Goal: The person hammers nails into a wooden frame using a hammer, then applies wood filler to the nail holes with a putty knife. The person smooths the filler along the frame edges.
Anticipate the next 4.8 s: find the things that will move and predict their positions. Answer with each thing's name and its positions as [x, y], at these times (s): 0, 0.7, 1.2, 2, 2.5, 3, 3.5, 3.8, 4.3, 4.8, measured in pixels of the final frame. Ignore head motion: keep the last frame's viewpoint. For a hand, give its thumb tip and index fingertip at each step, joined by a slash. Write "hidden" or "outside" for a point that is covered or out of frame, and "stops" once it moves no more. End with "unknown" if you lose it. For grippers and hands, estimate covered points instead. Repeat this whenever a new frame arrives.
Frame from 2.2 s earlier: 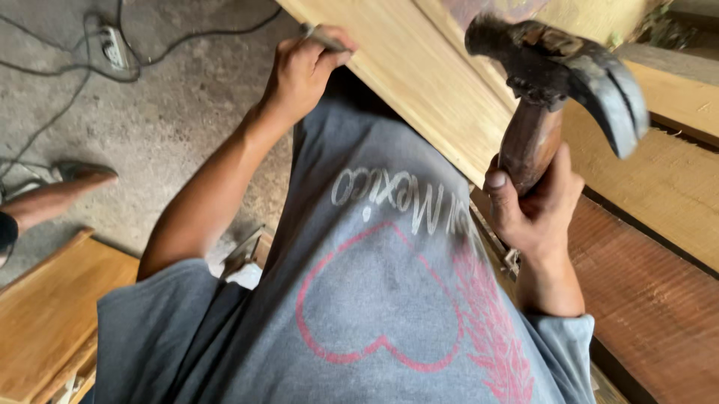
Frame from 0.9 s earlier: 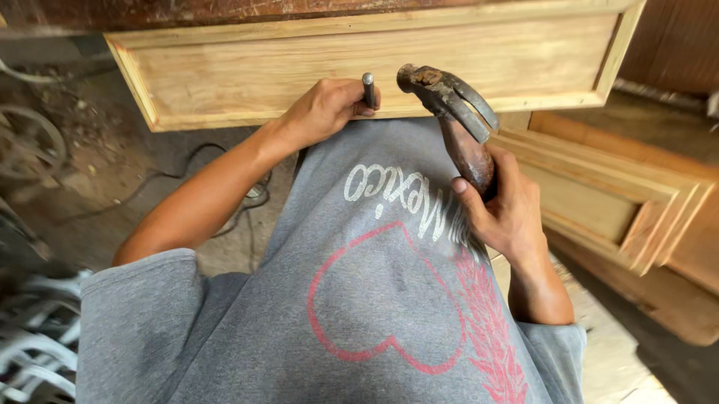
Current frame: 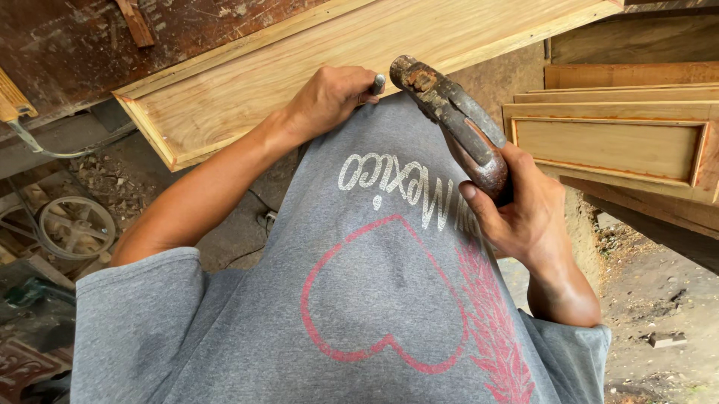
claw hammer with wooden handle: [461, 132] [453, 140] [574, 160] [536, 114] [561, 115] [550, 104] [631, 111] [625, 119] [606, 106] [655, 136]
metal nail punch: [377, 85] [378, 101] [362, 84] hidden hidden outside [542, 24] [541, 28] stops
right hand: [464, 185]/[496, 144] [469, 197]/[495, 148] [527, 209]/[551, 165] [523, 145]/[556, 133] [545, 139]/[585, 122] [547, 134]/[583, 115] [605, 141]/[653, 123] [601, 152]/[656, 133] [600, 147]/[658, 117] [627, 160]/[696, 121]

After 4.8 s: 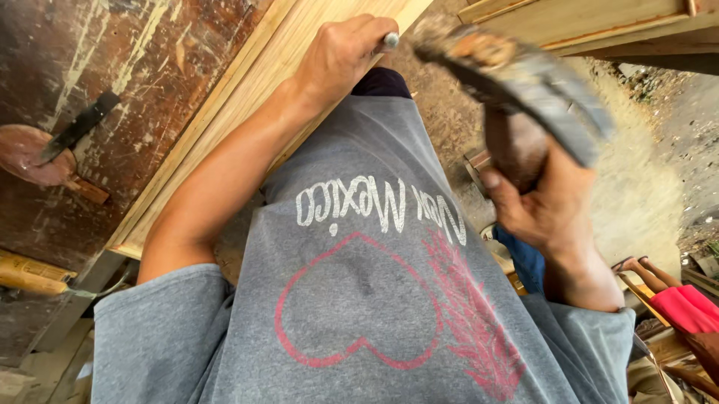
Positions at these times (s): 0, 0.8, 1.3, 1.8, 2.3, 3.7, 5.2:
claw hammer with wooden handle: [517, 118] outside outside outside outside stops
metal nail punch: [388, 43] outside [278, 114] [330, 194] [311, 137] outside outside
putty knife with black handle: [79, 128] [79, 128] [79, 128] [79, 128] [79, 128] [69, 131] [72, 159]
round paddle with pink filler: [36, 156] [36, 156] [36, 156] [36, 156] [36, 156] [36, 156] [20, 175]
left hand: [391, 45]/[393, 31] outside [301, 126]/[295, 123] [357, 236]/[366, 229] [350, 248]/[347, 239] [78, 264]/[73, 262] [90, 195]/[89, 198]
right hand: [486, 168]/[527, 115] [602, 74]/[603, 49] outside outside [353, 277]/[330, 256] [72, 149]/[55, 148] [60, 172]/[38, 170]

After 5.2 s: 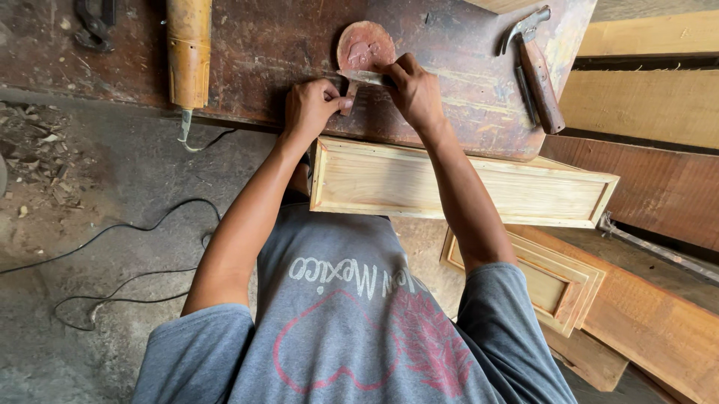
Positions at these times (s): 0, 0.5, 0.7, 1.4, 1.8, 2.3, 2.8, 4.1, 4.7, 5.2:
putty knife with black handle: [376, 79] [379, 72] [390, 60] [503, 128] [556, 178] [544, 177] [571, 240] [639, 141] [601, 127] [656, 103]
round paddle with pink filler: [365, 52] [366, 53] [365, 54] [367, 68] stops
left hand: [350, 101]/[337, 97] [349, 99]/[336, 97] [347, 100]/[336, 97] [300, 121]/[301, 117] [323, 170]/[311, 157] [335, 283]/[331, 284] [382, 320]/[377, 315] [519, 211]/[490, 212] [516, 209]/[489, 210] [546, 229]/[526, 229]
right hand: [382, 81]/[378, 65] [384, 73]/[385, 63] [387, 61]/[393, 56] [497, 122]/[495, 119] [551, 192]/[544, 196] [545, 208]/[537, 202] [569, 270]/[566, 262] [646, 168]/[633, 159] [611, 132]/[592, 137] [688, 125]/[648, 119]

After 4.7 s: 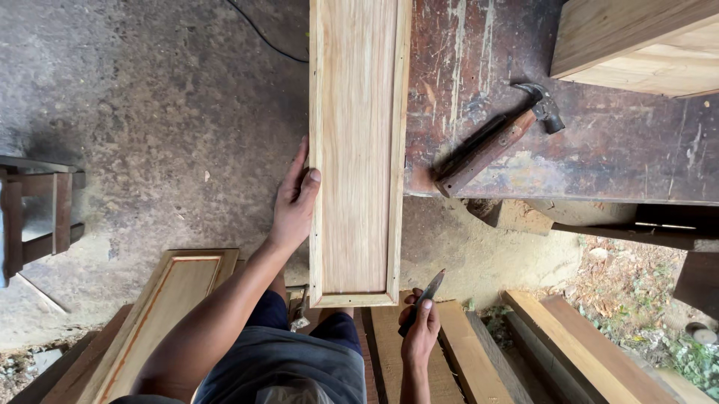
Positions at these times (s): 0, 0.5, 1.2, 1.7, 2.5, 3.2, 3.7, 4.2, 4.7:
putty knife with black handle: [424, 300] [499, 305] [433, 210] [462, 84] outside outside outside outside outside
left hand: [316, 175]/[306, 142] [305, 191]/[298, 158] outside outside outside outside outside outside outside
right hand: [431, 295]/[415, 285] [504, 321]/[483, 289] [410, 218]/[460, 199] [447, 102]/[456, 89] outside outside outside outside outside

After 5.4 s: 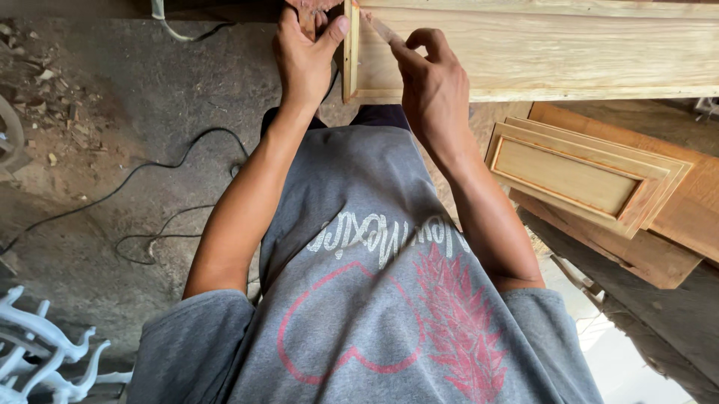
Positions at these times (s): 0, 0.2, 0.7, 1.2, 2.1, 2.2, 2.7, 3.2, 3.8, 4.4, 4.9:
putty knife with black handle: [388, 35] [384, 33] [383, 79] [392, 64] [381, 33] [377, 47] [385, 64] [385, 68] [383, 36] [375, 39] [384, 33]
round paddle with pink filler: [311, 7] [311, 3] outside outside outside outside outside outside [317, 8] [317, 19] [316, 19]
right hand: [406, 56]/[395, 39] [403, 56]/[391, 35] [395, 101]/[380, 75] [400, 87]/[387, 67] [397, 61]/[382, 37] [400, 74]/[378, 49] [405, 89]/[398, 67] [394, 97]/[387, 81] [394, 68]/[388, 48] [402, 74]/[384, 58] [400, 61]/[386, 41]

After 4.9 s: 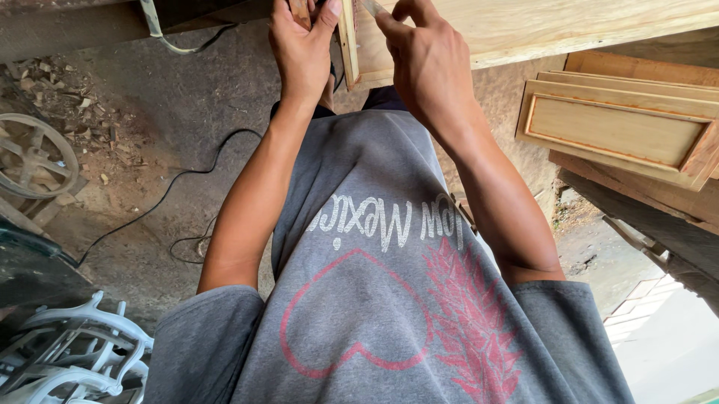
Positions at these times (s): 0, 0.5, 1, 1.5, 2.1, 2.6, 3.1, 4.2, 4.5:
putty knife with black handle: [375, 10] [372, 43] [390, 1] [393, 38] [395, 50] [398, 60] outside [381, 47] [380, 36]
round paddle with pink filler: [300, 10] [300, 19] [301, 12] [303, 18] [302, 17] [301, 17] hidden [356, 108] [356, 111]
left hand: outside/[316, 7] [335, 3]/[319, 11] outside/[315, 6] [336, 1]/[318, 8] [335, 3]/[327, 24] outside/[314, 8] unknown
right hand: [396, 37]/[379, 19] [399, 53]/[390, 55] [419, 17]/outside [421, 33]/[405, 28] [413, 18]/[407, 24] [428, 47]/[412, 38] outside [392, 24]/[373, 56] [394, 9]/[372, 45]

